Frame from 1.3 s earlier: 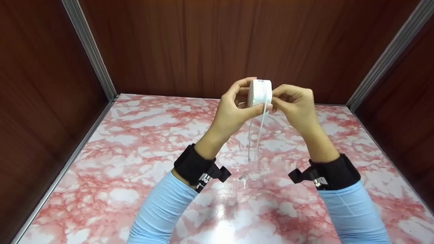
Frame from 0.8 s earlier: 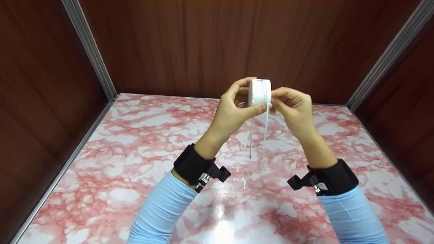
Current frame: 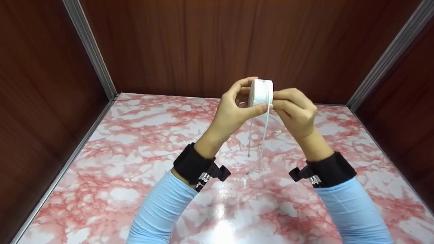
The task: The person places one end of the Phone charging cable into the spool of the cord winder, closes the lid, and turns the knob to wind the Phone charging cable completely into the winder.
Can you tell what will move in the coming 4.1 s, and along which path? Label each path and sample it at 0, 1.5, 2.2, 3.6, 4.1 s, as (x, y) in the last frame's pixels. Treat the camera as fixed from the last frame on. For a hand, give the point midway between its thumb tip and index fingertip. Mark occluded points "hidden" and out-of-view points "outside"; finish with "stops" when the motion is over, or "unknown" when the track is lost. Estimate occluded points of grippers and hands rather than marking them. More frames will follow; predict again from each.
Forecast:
white USB charging cable: (267, 123) (265, 122) (277, 123) (280, 118) (285, 110)

